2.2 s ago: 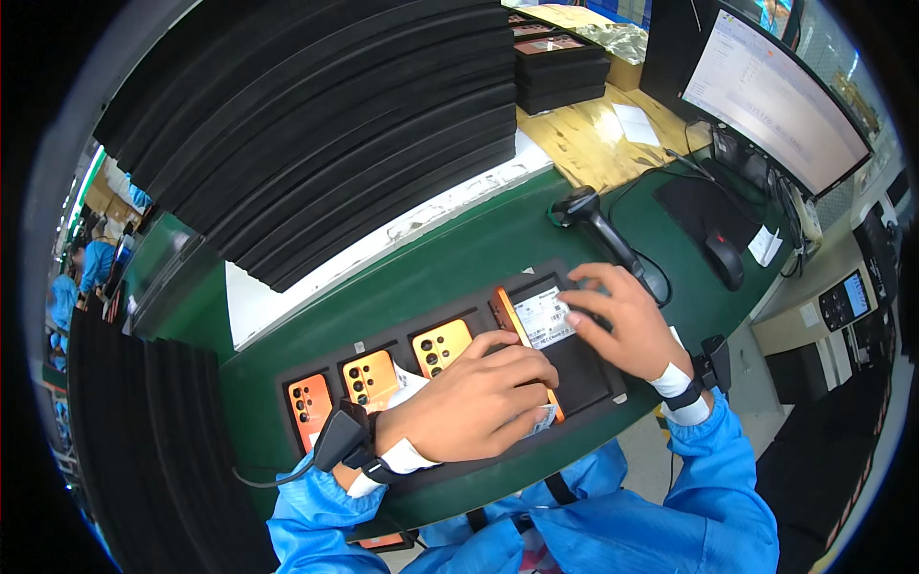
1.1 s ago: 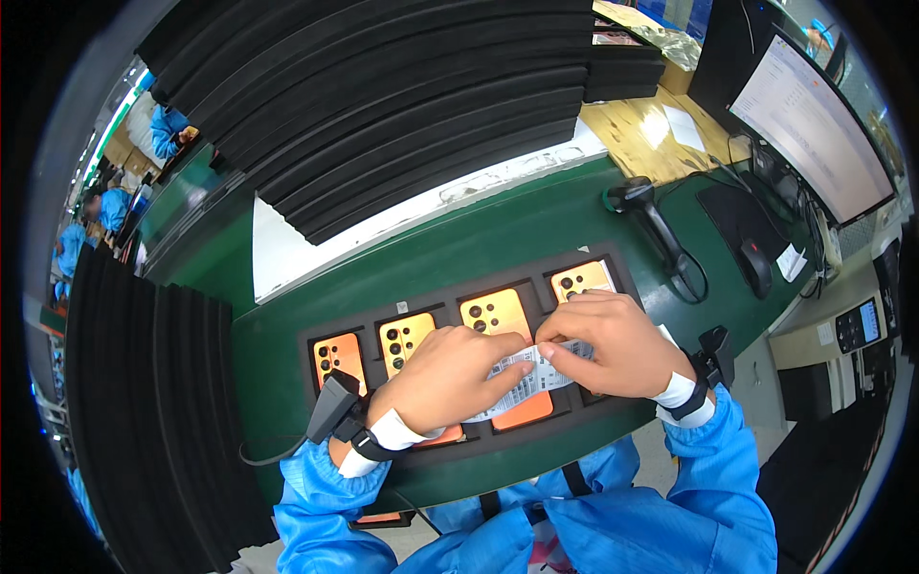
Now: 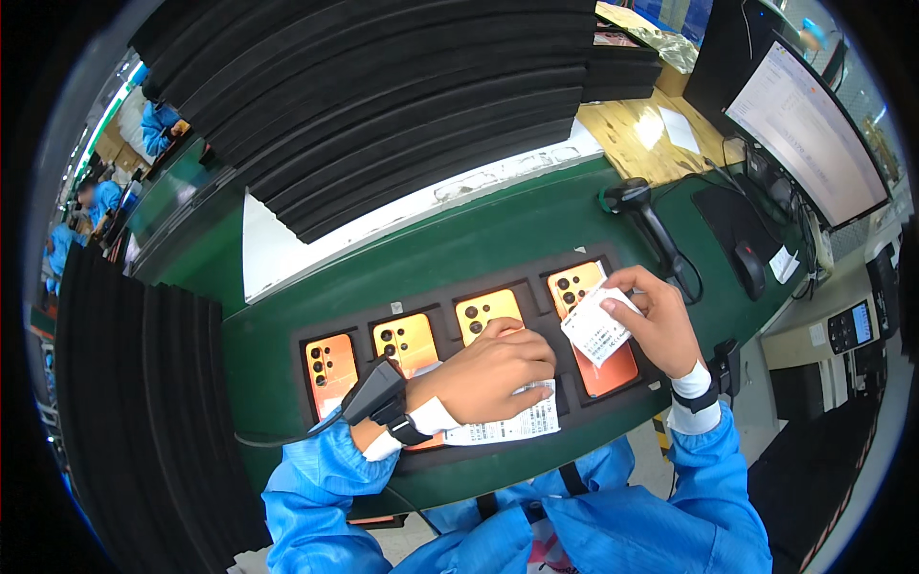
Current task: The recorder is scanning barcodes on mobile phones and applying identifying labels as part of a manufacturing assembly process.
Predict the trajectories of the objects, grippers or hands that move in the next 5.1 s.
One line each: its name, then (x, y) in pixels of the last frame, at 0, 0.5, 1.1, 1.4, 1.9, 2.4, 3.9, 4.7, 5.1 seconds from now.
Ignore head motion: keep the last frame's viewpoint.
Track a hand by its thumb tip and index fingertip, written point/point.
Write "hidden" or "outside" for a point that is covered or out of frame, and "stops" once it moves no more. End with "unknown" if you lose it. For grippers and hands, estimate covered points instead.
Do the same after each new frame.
white barcode label: (599, 323) (520, 319) hidden hidden hidden hidden hidden hidden hidden
strip of white barcode labels: (505, 416) (497, 417) (483, 399) (471, 388) (463, 402) (445, 409) (396, 366) (407, 359) (405, 358)
left hand: (547, 395)/(543, 385) (518, 404)/(516, 394) (496, 389)/(485, 378) (456, 380)/(446, 378) (462, 388)/(455, 383) (445, 400)/(449, 385) (373, 355)/(373, 335) (353, 369)/(358, 376) (352, 370)/(360, 375)
right hand: (608, 301)/(604, 290) (545, 336)/(535, 306) (516, 398)/(515, 370) (509, 388)/(521, 373) (478, 373)/(486, 367) (536, 329)/(538, 322) (418, 370)/(390, 309) (442, 356)/(432, 343) (439, 357)/(432, 343)

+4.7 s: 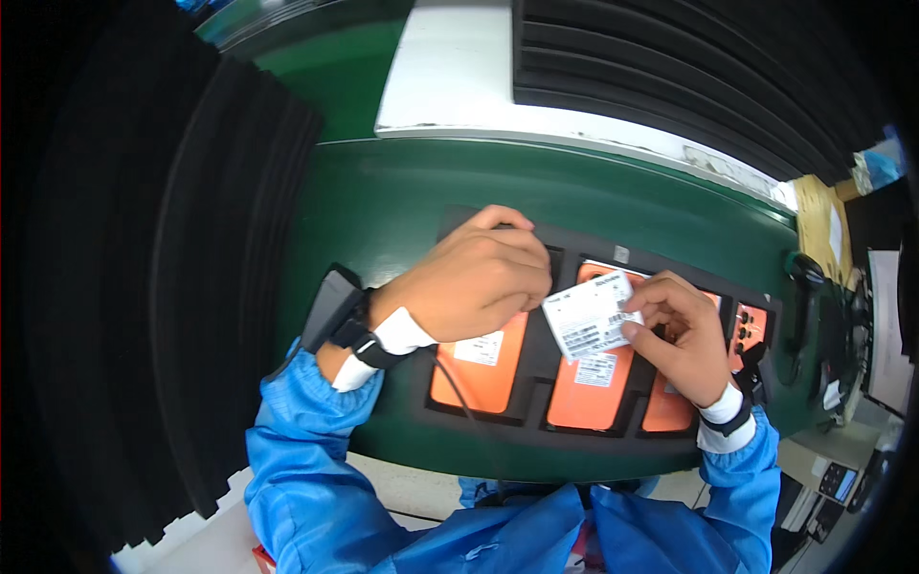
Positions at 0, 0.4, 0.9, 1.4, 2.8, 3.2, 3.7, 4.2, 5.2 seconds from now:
strip of white barcode labels: (592, 314) (589, 313) (537, 288) (534, 291) hidden hidden hidden hidden hidden
black handheld barcode scanner: (804, 304) (804, 304) (804, 304) (804, 304) (804, 304) (804, 304) (804, 304) (836, 304) (841, 366)
tall stack of black foam trays: (689, 72) (689, 72) (689, 72) (689, 72) (689, 72) (689, 72) (689, 72) (689, 72) outside
left hand: (515, 296)/(517, 307) (512, 295)/(517, 305) (504, 266)/(502, 288) (500, 268)/(499, 285) unknown
right hand: (628, 329)/(624, 310) (625, 329)/(622, 309) (574, 342)/(550, 300) (567, 346)/(565, 296) unknown

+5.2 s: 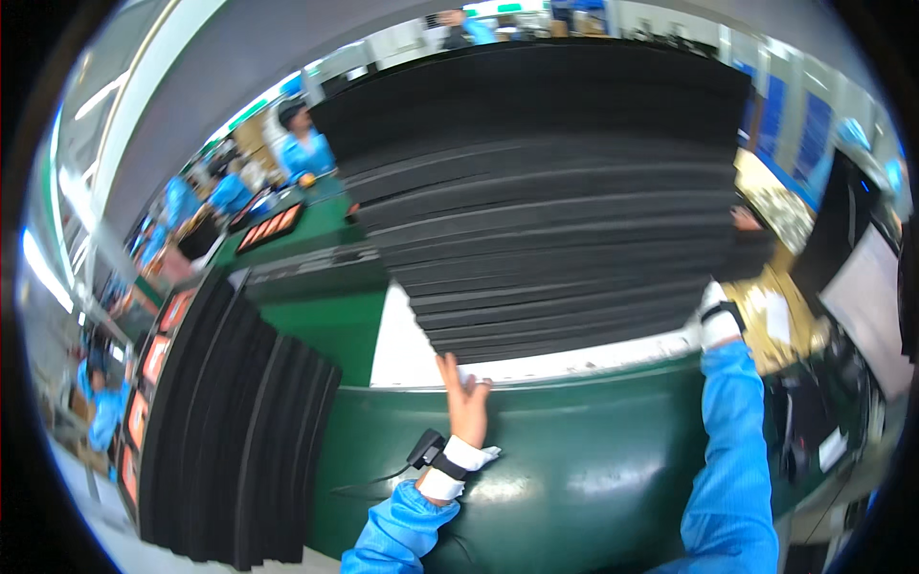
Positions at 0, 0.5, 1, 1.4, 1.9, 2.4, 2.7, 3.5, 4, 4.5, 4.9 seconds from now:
tall stack of black foam trays: (538, 201) (544, 177) (592, 184) (602, 205) (612, 215) (618, 211) (609, 214) (584, 215) (586, 173) (595, 163) (577, 168)
left hand: (482, 381)/(447, 351) (510, 365)/(453, 344) (483, 268)/(462, 267) (510, 234)/(510, 233) (502, 427)/(491, 387) (568, 467)/(549, 440) (575, 478)/(548, 444) (489, 398)/(472, 385) (454, 259)/(462, 251) (451, 293)/(447, 285) (544, 371)/(542, 339)
right hand: (711, 258)/(696, 256) (712, 244)/(698, 244) (741, 308)/(725, 301) (703, 385)/(700, 361) (728, 304)/(709, 299) (689, 252)/(675, 254) (675, 239)/(661, 241) (665, 230)/(654, 233) (699, 288)/(706, 286) (630, 330)/(633, 311) (587, 328)/(594, 317)

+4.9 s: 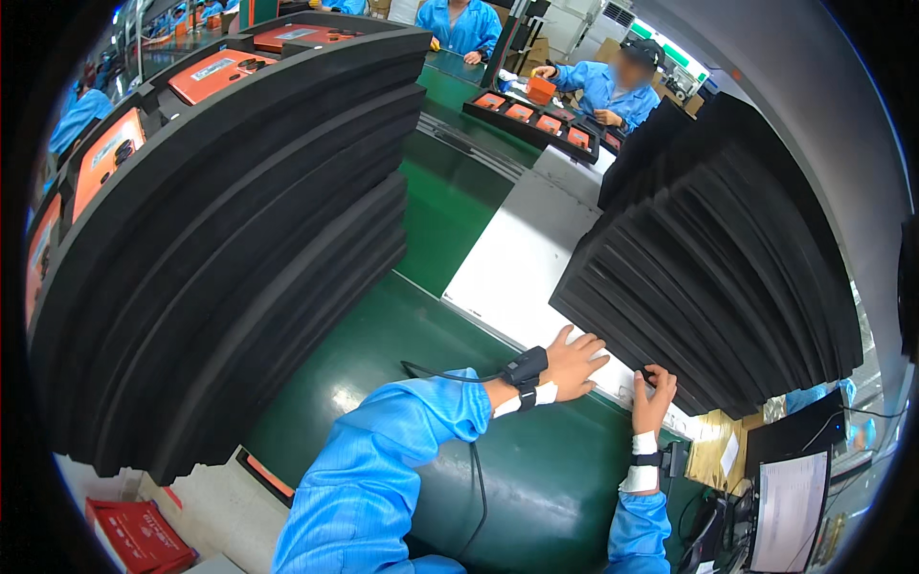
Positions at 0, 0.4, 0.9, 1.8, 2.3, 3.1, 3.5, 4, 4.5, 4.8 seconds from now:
tall stack of black foam trays: (718, 265) (721, 260) (713, 235) (706, 221) (715, 218) (713, 217) (709, 208) (706, 208) (708, 228) (708, 228)
right hand: (637, 375)/(646, 370) (641, 352)/(658, 367) (653, 325)/(670, 338) (657, 300)/(675, 310) (663, 301)/(676, 308) (771, 203)/(799, 198) (766, 191)/(795, 187) (764, 188)/(792, 183) (738, 241)/(763, 230) (620, 373)/(621, 362)

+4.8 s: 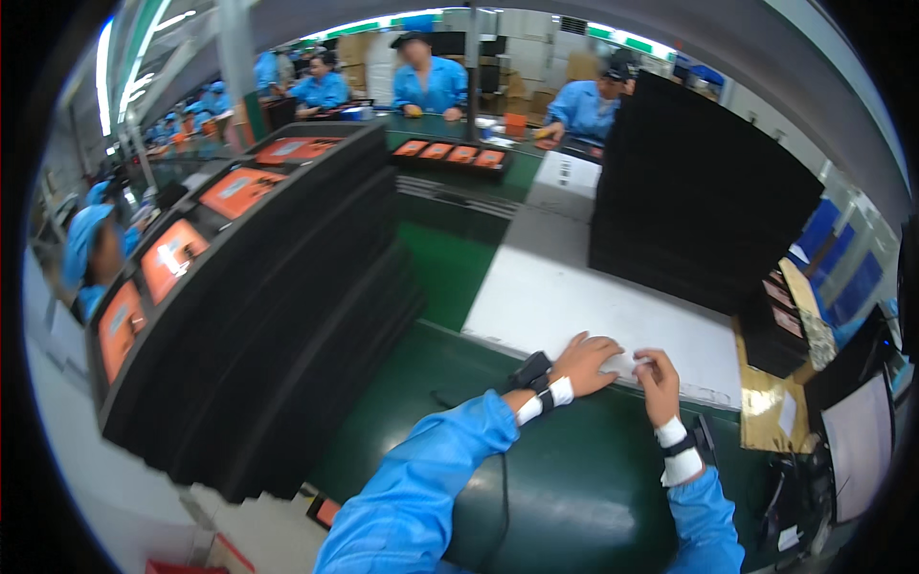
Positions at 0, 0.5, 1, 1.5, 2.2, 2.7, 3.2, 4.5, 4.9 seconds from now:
left hand: (611, 375)/(618, 349) (440, 535)/(444, 496) (98, 346)/(106, 322) (112, 358)/(126, 339) (235, 467)/(148, 457) (180, 420)/(117, 392) (387, 534)/(371, 522) (581, 432)/(591, 394) (579, 435)/(591, 399)
right hand: (638, 365)/(637, 354) (611, 384)/(608, 381) (598, 387)/(596, 385) (608, 398)/(604, 392) (505, 497)/(493, 477) (508, 479)/(499, 472) (628, 537)/(627, 532) outside outside

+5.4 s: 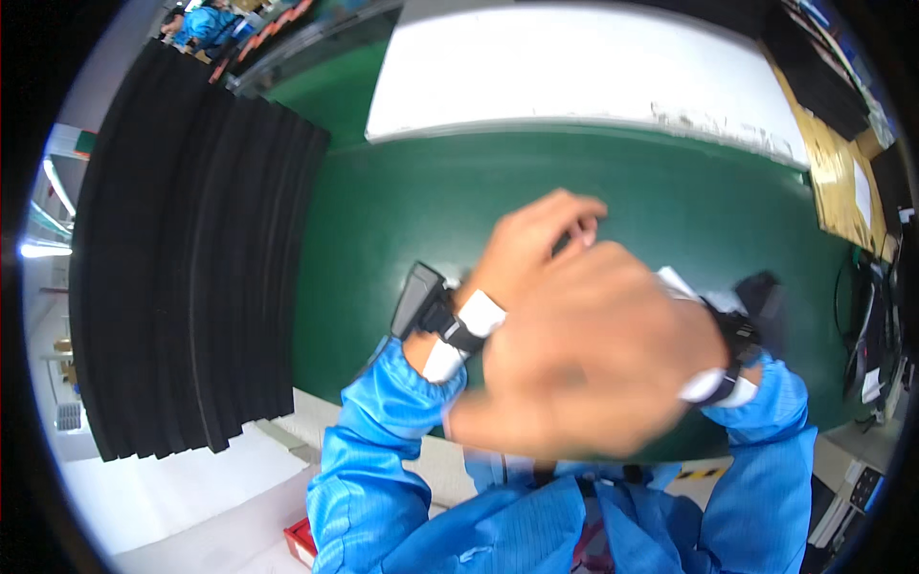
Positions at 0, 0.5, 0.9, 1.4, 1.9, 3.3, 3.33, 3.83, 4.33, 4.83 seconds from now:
black foam tray of orange phones: (366, 429) (366, 429) (366, 429) (366, 429) (363, 381) (394, 356) (394, 353) (375, 390) (330, 424) outside
left hand: (576, 245)/(593, 208) (580, 259)/(596, 227) (499, 332)/(501, 303) (403, 435)/(409, 431) (409, 398)/(421, 382) (391, 404)/(409, 397) (381, 409)/(395, 404) (398, 344)/(400, 349) (369, 391)/(390, 382) (366, 559)/(371, 537)
right hand: (526, 407)/(482, 413) (502, 266)/(480, 257) (523, 250)/(506, 225) (577, 176)/(561, 165) (495, 527)/(498, 504) (450, 343)/(469, 335) (451, 341)/(470, 333) (447, 346)/(462, 335) (424, 383)/(433, 371) (404, 543)/(385, 481)

